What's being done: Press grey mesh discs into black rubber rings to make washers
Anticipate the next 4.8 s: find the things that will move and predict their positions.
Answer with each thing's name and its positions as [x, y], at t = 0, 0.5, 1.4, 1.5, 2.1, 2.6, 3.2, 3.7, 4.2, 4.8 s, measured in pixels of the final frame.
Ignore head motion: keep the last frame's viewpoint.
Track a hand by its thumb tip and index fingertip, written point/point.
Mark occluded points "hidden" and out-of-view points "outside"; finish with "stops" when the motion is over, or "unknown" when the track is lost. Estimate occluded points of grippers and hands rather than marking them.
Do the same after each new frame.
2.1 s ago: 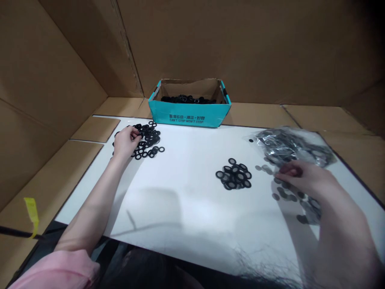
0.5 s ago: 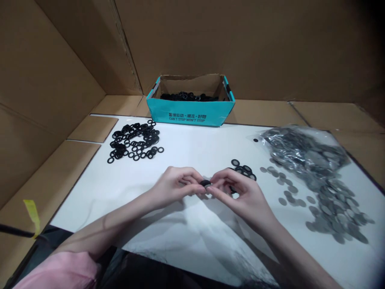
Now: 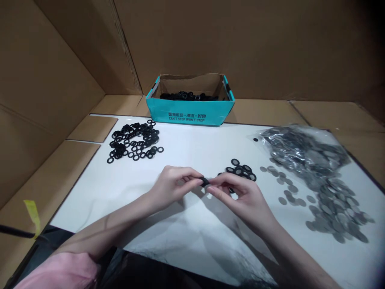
black rubber ring: [203, 181] [199, 173] [195, 176] [194, 176] [197, 171] [193, 168] [194, 168] [201, 179] [202, 183] [199, 183]
black rubber ring: [206, 182] [210, 182] [201, 177] [201, 177] [207, 181] [202, 176] [199, 182] [207, 194] [210, 198] [209, 195]
small black rubber plug: hidden [210, 182] hidden hidden hidden hidden hidden hidden hidden [226, 192]
left hand: [202, 182]/[204, 183] [199, 175]/[196, 175] [197, 177]/[201, 180] [198, 177]/[198, 182] [202, 183]/[205, 183] [199, 177]/[200, 177] [193, 178]/[203, 176] [206, 193]/[208, 190] [206, 196]/[209, 192] [202, 191]/[207, 192]
right hand: [207, 186]/[208, 188] [213, 187]/[214, 186] [206, 189]/[204, 187] [208, 190]/[204, 188] [210, 191]/[207, 182] [211, 192]/[203, 180] [201, 192]/[199, 196] [205, 196]/[210, 198] [213, 192]/[212, 205] [231, 188]/[232, 202]

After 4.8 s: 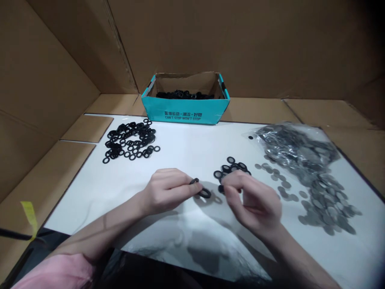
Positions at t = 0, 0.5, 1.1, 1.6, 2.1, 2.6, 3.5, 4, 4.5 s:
black rubber ring: [194, 181] [192, 178] [188, 167] [177, 156] [176, 157] [178, 160] [179, 162] [180, 162] [181, 164]
black rubber ring: [205, 193] [202, 191] [197, 177] [201, 175] stops
grey mesh disc: hidden hidden [198, 174] [197, 195] [198, 196] [198, 197] [199, 209] stops
small black rubber plug: [221, 189] [244, 131] [231, 143] stops
left hand: [198, 189]/[203, 190] [195, 185]/[200, 186] [193, 177]/[193, 176] [178, 161]/[182, 164] [176, 160]/[181, 158] [178, 163]/[185, 161] [179, 165]/[186, 163] [180, 166]/[187, 164] [181, 168]/[187, 166]
right hand: [226, 186]/[227, 199] [255, 128]/[254, 137] [202, 183]/[201, 182] [202, 173]/[208, 184] [198, 196]/[197, 194] [200, 194]/[198, 196] [199, 192]/[198, 192] [204, 209]/[201, 209] [207, 210]/[200, 211]

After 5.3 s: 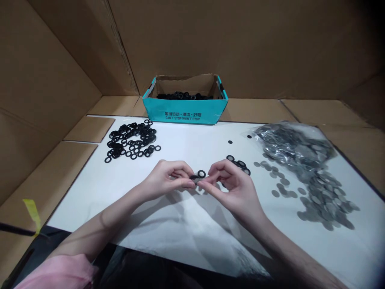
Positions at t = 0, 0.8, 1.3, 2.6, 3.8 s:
black rubber ring: [194, 177] [198, 182] [198, 184] [201, 189] [203, 184]
left hand: [196, 184]/[192, 181] [199, 188]/[196, 187] [202, 190]/[194, 193] [201, 185]/[194, 190] [204, 181]/[198, 182]
right hand: [199, 181]/[211, 177] [198, 183]/[205, 194] [201, 182]/[203, 189] [203, 184]/[216, 195] [206, 178]/[211, 190]

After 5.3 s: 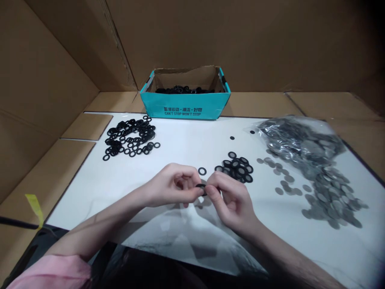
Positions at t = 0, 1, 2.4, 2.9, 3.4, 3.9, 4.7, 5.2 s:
left hand: [207, 195]/[198, 194] [202, 190]/[195, 194] [210, 196]/[203, 181] [205, 188]/[199, 189] [212, 195]/[205, 180] [211, 194]/[201, 179] [209, 192]/[203, 179] [205, 181]/[200, 184]
right hand: [207, 184]/[211, 200] [206, 184]/[212, 200] [209, 174]/[211, 194] [208, 182]/[208, 196] [210, 175]/[213, 196] [209, 175]/[212, 197] [206, 175]/[212, 195] [207, 180]/[203, 191]

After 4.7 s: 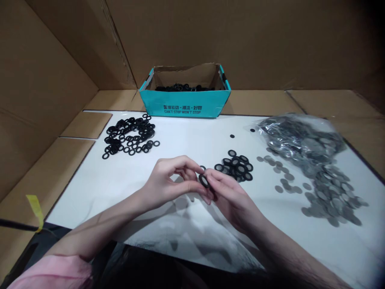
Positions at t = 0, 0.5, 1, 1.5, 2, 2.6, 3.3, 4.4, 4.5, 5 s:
black rubber ring: [203, 181] [204, 177] [207, 183] [207, 184] [209, 181] [215, 169] hidden hidden hidden hidden
black rubber ring: [202, 169] [202, 169] [202, 169] [202, 169] [202, 169] [202, 169] [202, 170] [188, 171] stops
grey mesh disc: [203, 181] [204, 177] [207, 183] [207, 184] [209, 181] [215, 169] hidden hidden hidden hidden
left hand: [208, 190]/[202, 176] [204, 178]/[200, 182] [200, 182]/[203, 186] [201, 182]/[202, 185] [208, 182]/[200, 187] [200, 166]/[198, 175] [201, 169]/[205, 167] [187, 173]/[186, 173] stops
right hand: [206, 173]/[212, 193] [207, 178]/[203, 189] [212, 187]/[209, 186] [212, 189]/[208, 187] [210, 182]/[207, 175] [219, 171]/[215, 165] [284, 157]/[278, 163] [283, 177]/[291, 180] [285, 177]/[293, 181] [284, 183]/[293, 185]

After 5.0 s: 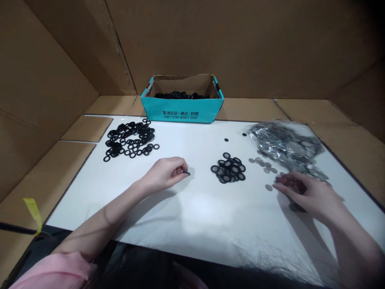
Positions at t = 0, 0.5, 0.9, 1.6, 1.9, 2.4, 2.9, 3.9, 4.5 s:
black rubber ring: [186, 173] [190, 171] [195, 176] [197, 176] [198, 173] [199, 174] [200, 173] [198, 177] [197, 182]
grey mesh disc: [276, 185] [250, 172] [199, 177] [198, 176] [198, 177] [197, 174] [193, 174] [198, 174] [197, 178]
left hand: [186, 175]/[186, 175] [192, 176]/[187, 174] [198, 183]/[191, 180] [198, 179]/[193, 181] [196, 177]/[198, 179] [198, 176]/[199, 178] [195, 176]/[192, 173] [198, 177]/[194, 180] [199, 180]/[192, 186]
right hand: [273, 182]/[281, 185] [252, 172]/[258, 168] [202, 177]/[208, 175] [198, 180]/[203, 188] [200, 178]/[201, 183] [200, 175]/[199, 182] [202, 173]/[204, 181] [200, 176]/[199, 183] [200, 180]/[204, 189]

